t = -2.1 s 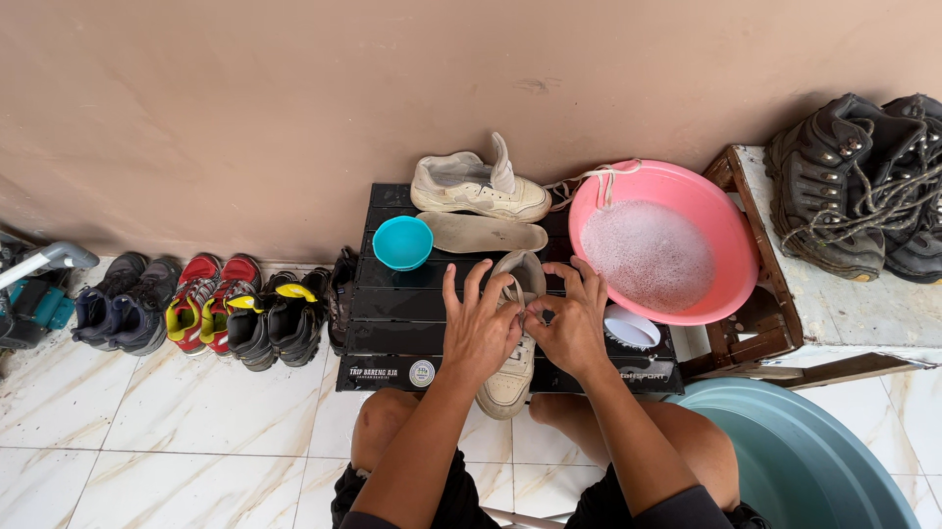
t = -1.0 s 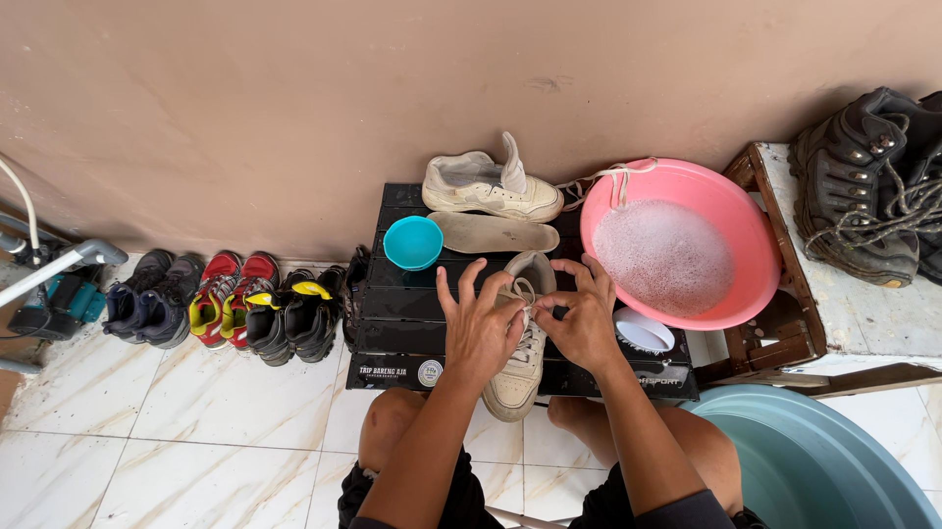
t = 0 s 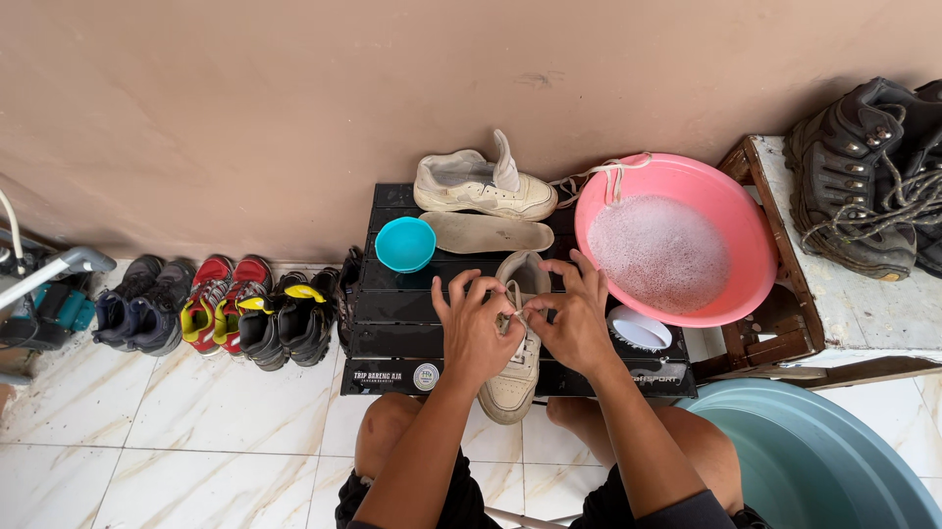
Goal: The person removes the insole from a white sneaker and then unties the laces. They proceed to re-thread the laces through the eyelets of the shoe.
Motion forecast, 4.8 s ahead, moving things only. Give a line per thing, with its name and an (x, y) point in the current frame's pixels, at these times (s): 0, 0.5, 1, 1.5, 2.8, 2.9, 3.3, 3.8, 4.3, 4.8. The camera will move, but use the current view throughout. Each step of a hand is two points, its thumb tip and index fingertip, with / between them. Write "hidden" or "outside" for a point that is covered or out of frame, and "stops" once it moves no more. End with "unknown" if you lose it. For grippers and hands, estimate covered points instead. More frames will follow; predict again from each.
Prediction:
left hand: (512, 320)/(507, 320) (515, 322)/(517, 317) (515, 327)/(515, 324) (515, 323)/(513, 310) (507, 309)/(505, 309) (507, 308)/(505, 309) (510, 308)/(506, 309) (483, 286)/(476, 294) (445, 273)/(447, 275) (390, 270)/(393, 271)
right hand: (529, 316)/(526, 315) (534, 318)/(536, 319) (533, 321)/(535, 322) (539, 313)/(540, 315) (535, 309)/(529, 298) (537, 308)/(530, 299) (531, 312)/(534, 305) (563, 292)/(563, 288) (602, 276)/(602, 283) (668, 273)/(665, 277)

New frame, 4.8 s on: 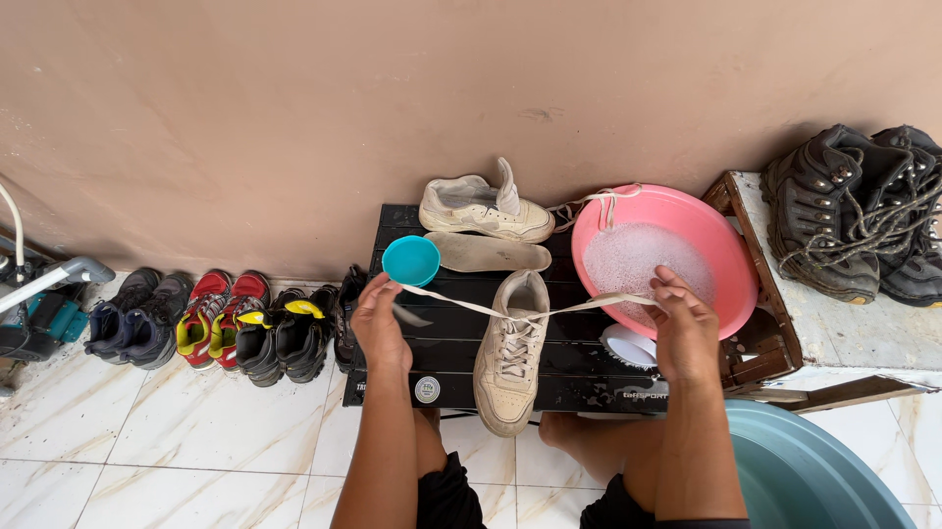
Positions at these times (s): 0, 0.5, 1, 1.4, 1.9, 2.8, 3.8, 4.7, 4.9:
left hand: (396, 283)/(399, 284) (323, 300)/(312, 291) (502, 324)/(515, 316) (507, 327)/(510, 323) (500, 316)/(500, 313) (435, 287)/(438, 286) (519, 332)/(528, 315) (522, 329)/(522, 326) (488, 327)/(487, 325)
right hand: (658, 292)/(655, 295) (861, 339)/(786, 345) (538, 332)/(527, 319) (533, 334)/(537, 328) (541, 326)/(535, 320) (623, 298)/(620, 296) (554, 327)/(561, 303) (535, 326)/(541, 303) (545, 321)/(548, 303)

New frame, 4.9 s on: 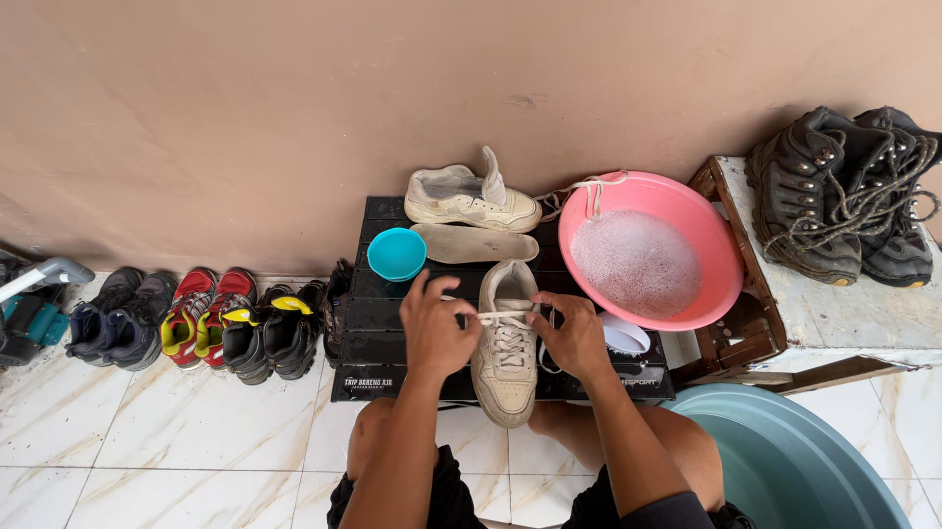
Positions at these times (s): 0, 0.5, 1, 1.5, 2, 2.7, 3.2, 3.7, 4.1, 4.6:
left hand: (474, 322)/(473, 321) (504, 325)/(503, 323) (482, 328)/(479, 301) (484, 313)/(487, 310) (507, 323)/(507, 311) (468, 336)/(452, 321) (502, 328)/(494, 302) stops
right hand: (530, 314)/(534, 296) (526, 314)/(529, 296) (526, 314)/(530, 296) (528, 315)/(532, 297) (522, 323)/(530, 298) (524, 320)/(528, 298) (522, 319)/(522, 317) (511, 327)/(506, 307) (579, 295)/(580, 294) (521, 310)/(521, 305)

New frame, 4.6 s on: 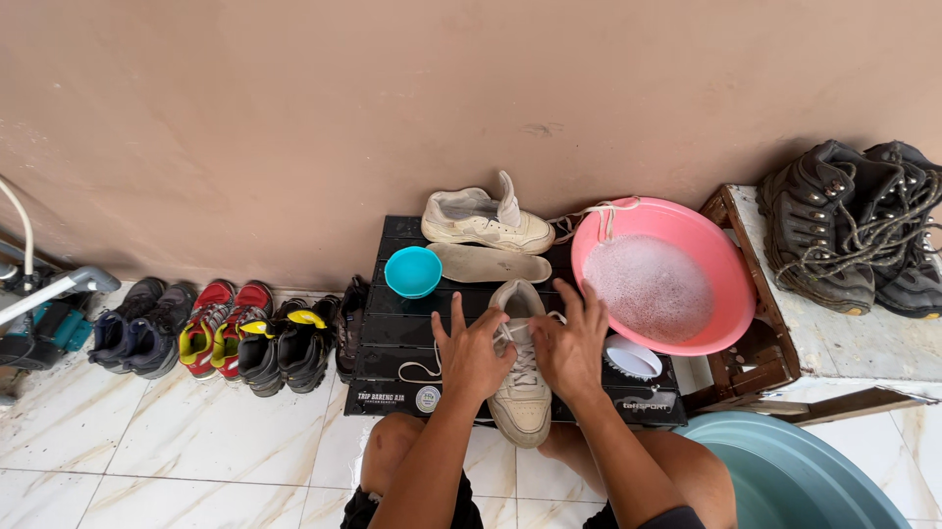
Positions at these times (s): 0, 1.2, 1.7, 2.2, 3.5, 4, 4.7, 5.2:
left hand: (511, 347)/(505, 319) (508, 347)/(506, 319) (505, 347)/(501, 320) (518, 357)/(516, 336) (522, 337)/(519, 337) (523, 344)/(524, 343) stops
right hand: (533, 329)/(533, 325) (520, 338)/(514, 323) (520, 339)/(521, 338) (566, 353)/(564, 339) (553, 338)/(552, 346) (546, 335)/(549, 345) stops

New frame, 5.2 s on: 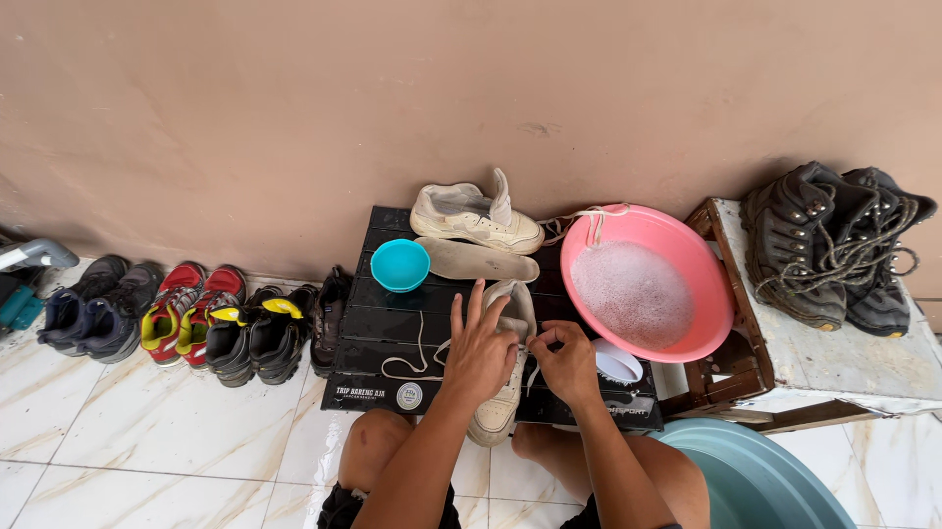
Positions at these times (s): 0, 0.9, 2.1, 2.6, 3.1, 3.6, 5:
white shoelace: (518, 354) (517, 355) (493, 352) (495, 358) stops
left hand: (513, 349)/(514, 344) (514, 343)/(519, 335) (477, 320)/(474, 324) (479, 348)/(474, 342) (492, 333)/(495, 322) stops
right hand: (532, 337)/(536, 348) (531, 337)/(536, 347) (528, 335)/(537, 347) (522, 341)/(525, 323) (496, 340)/(493, 334) (493, 345)/(490, 340) (499, 351)/(499, 343)

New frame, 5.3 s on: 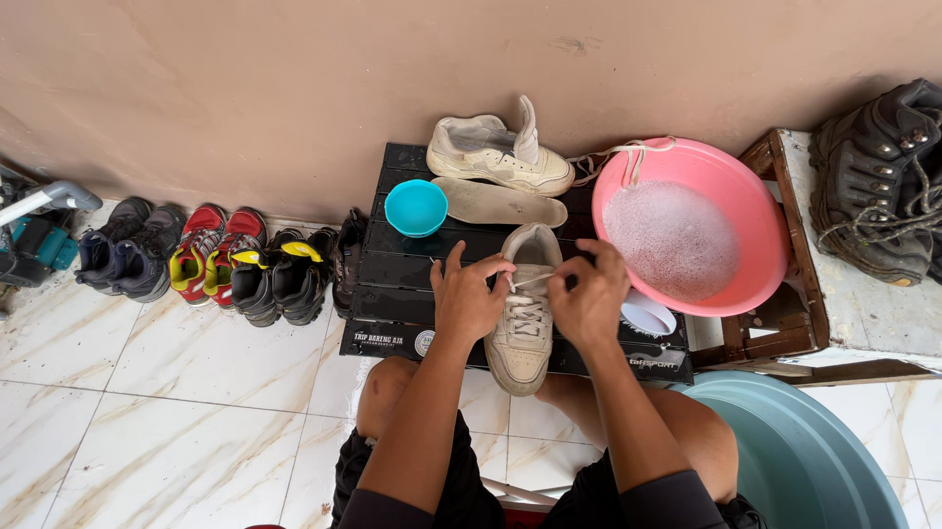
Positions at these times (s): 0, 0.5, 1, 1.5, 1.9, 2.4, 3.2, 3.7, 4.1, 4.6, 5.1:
white shoelace: (525, 301) (523, 307) (520, 302) (519, 303) (536, 290) (536, 293) (541, 290) (536, 297) (531, 303) (531, 301) (543, 292)
left hand: (507, 278)/(514, 270) (508, 278)/(516, 269) (510, 279)/(517, 269) (512, 280)/(518, 267) (513, 280)/(520, 268) (511, 279)/(519, 269) (524, 309)/(531, 291) (525, 311)/(534, 282) (522, 290)/(526, 272) (520, 291)/(524, 272) (515, 288)/(518, 271)
right hand: (560, 279)/(560, 281) (537, 281)/(538, 281) (522, 289)/(525, 284) (523, 290)/(521, 280) (575, 266)/(577, 251) (571, 264)/(572, 262) (551, 290)/(566, 263) (566, 271)/(581, 226) (539, 306)/(540, 299) (543, 305)/(543, 299) (625, 278)/(616, 269)

